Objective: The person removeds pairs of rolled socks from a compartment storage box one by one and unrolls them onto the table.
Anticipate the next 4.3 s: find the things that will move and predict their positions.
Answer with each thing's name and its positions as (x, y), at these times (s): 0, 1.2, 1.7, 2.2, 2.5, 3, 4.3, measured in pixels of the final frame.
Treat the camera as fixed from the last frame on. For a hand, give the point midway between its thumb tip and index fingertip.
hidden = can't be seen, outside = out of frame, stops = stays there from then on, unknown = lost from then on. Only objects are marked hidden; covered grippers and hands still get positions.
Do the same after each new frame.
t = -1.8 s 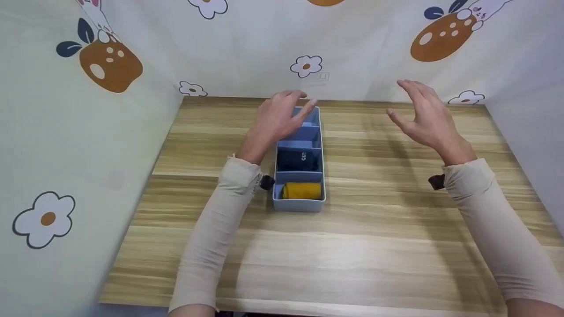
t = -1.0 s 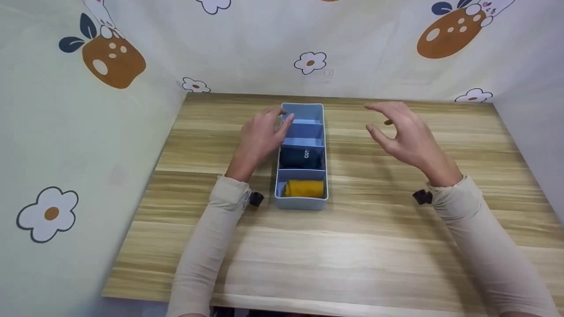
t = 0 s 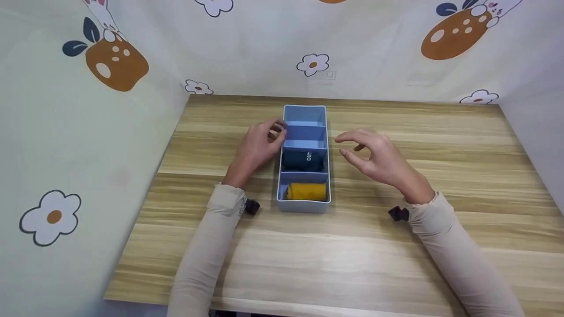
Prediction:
right hand: (334, 151) (307, 183) (305, 191) (307, 192) (306, 194) (305, 198) (310, 188)

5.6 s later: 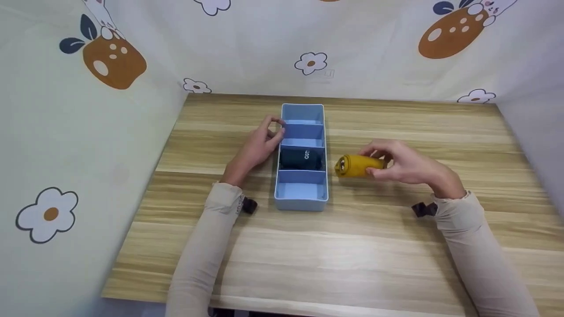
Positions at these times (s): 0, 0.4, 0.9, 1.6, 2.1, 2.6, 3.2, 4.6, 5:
left hand: (280, 129) (281, 130) (286, 127) (351, 154) (357, 172) (353, 171) (349, 174) (352, 167) (350, 164)

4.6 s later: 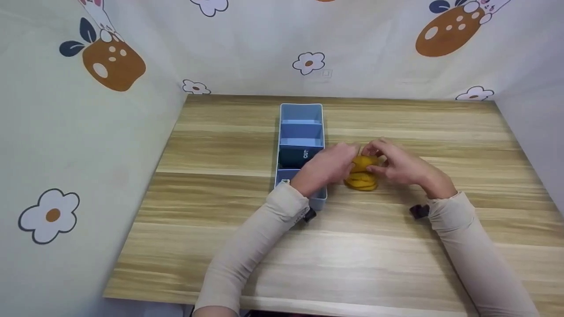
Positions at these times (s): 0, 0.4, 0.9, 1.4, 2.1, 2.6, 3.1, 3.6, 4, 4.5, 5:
left hand: (351, 165) (349, 163) (350, 164) (349, 162) (353, 164) (355, 156) (347, 165) (351, 155) (348, 150) (346, 145) (345, 146)
right hand: (364, 165) (362, 165) (362, 165) (362, 165) (360, 160) (361, 158) (360, 157) (358, 157) (361, 154) stops

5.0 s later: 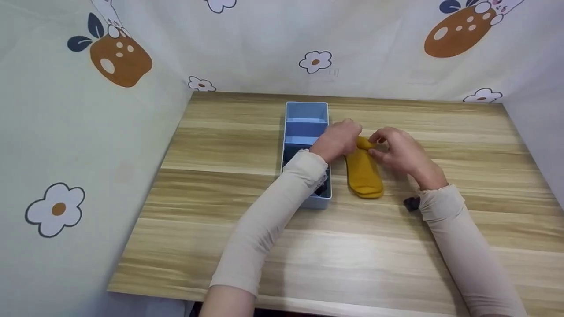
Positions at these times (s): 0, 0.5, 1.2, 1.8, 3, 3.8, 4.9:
left hand: (350, 146) (349, 140) (355, 136) (356, 136) (352, 133) (350, 125) (354, 145)
right hand: (368, 151) (368, 142) (364, 142) (369, 135) (364, 136) (365, 132) (371, 129)

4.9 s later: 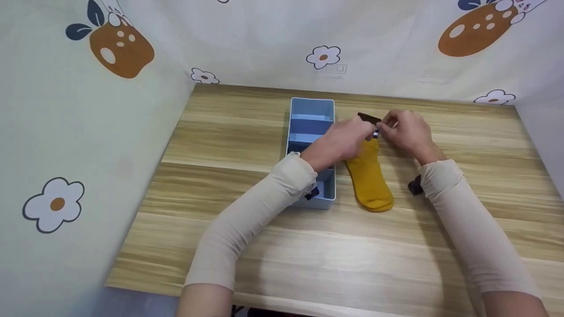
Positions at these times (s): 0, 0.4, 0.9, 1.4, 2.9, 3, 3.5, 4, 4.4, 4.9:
yellow sock with striped cuff: (368, 166) (369, 168) (368, 168) (368, 168) (373, 166) (374, 166) (376, 166) (386, 163) stops
left hand: (361, 145) (357, 160) (356, 161) (357, 162) (354, 168) (356, 168) (357, 169) (356, 168) (359, 168) (362, 162)
right hand: (378, 128) (373, 134) (374, 142) (373, 141) (372, 143) (373, 144) (375, 145) (393, 145) (390, 160) (386, 182)

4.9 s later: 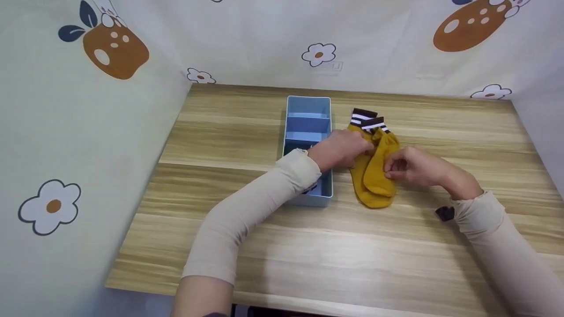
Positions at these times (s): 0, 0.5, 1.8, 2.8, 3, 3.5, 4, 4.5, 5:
yellow sock with striped cuff: (358, 169) (364, 170) (365, 162) (365, 160) (357, 173) stops
yellow sock with striped cuff: (380, 161) (393, 166) (395, 154) (403, 157) (394, 149) stops
left hand: (359, 159) (355, 161) (358, 163) (363, 145) (359, 128) (320, 119) (294, 128) (286, 134) (285, 133)
right hand: (383, 179) (391, 162) (382, 140) (381, 144) (373, 136) (328, 146) (311, 155) (308, 160) (308, 162)

